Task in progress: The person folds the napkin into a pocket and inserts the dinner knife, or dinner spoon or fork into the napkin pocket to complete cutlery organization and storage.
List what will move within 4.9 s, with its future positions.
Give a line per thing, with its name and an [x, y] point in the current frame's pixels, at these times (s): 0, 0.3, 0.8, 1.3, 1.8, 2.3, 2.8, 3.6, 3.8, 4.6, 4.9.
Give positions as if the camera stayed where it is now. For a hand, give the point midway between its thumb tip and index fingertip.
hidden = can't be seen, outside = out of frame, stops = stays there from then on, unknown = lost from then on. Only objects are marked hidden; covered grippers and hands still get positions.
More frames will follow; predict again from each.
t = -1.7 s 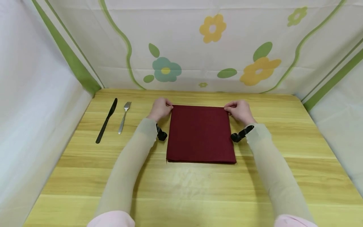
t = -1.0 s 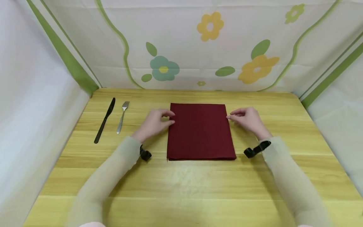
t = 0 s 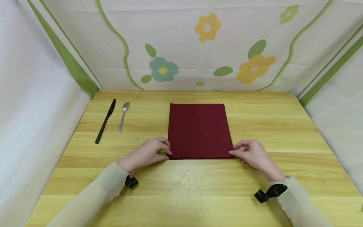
left hand: [169, 158] [170, 158] [174, 119] [172, 103] [174, 107] [169, 111] [161, 118] [162, 145] [165, 153] [170, 143] [171, 138]
right hand: [233, 152] [233, 153] [233, 152] [233, 153] [233, 153] [236, 148] [237, 131] [225, 106] [223, 104] [224, 108] [223, 104]

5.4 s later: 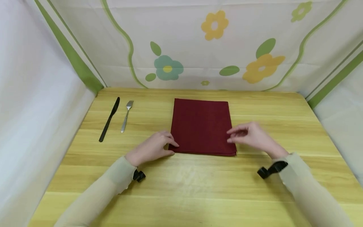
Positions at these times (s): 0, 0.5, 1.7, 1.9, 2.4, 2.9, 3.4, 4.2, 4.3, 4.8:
left hand: [176, 152] [175, 152] [206, 149] [225, 151] [238, 151] [235, 150] [234, 149] [205, 116] [200, 113] [183, 102]
right hand: [229, 138] [233, 152] [240, 151] [240, 153] [238, 152] stops

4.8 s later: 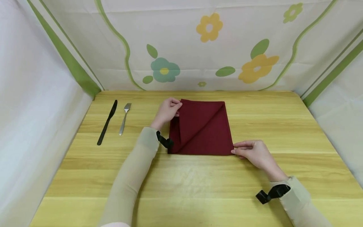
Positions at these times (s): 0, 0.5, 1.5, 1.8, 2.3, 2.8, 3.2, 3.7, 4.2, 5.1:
left hand: [181, 103] [171, 101] [166, 107] [166, 127] [168, 146] [170, 152] [169, 153] [168, 153] [168, 130] [175, 104]
right hand: [234, 149] [234, 149] [239, 136] [237, 110] [226, 97] [223, 100] [222, 100] [221, 103] [225, 98] [227, 144]

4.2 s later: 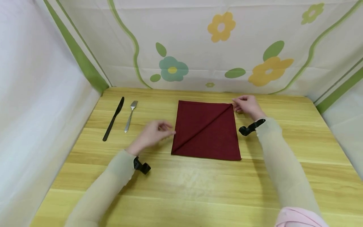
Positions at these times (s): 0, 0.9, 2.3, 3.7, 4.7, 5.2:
left hand: [174, 131] [182, 104] [180, 102] stops
right hand: [234, 100] [234, 149] [239, 153] [239, 146] [173, 155] [173, 157]

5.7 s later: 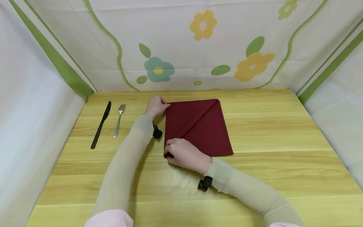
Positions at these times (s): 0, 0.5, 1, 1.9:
left hand: [168, 105] [165, 101] [164, 102] [163, 97]
right hand: [166, 158] [166, 157] [166, 156] [176, 152]

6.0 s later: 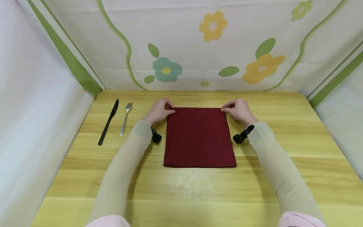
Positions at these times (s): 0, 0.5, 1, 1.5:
left hand: [174, 110] [174, 107] [173, 105] [173, 145]
right hand: [223, 109] [223, 108] [224, 105] [230, 135]

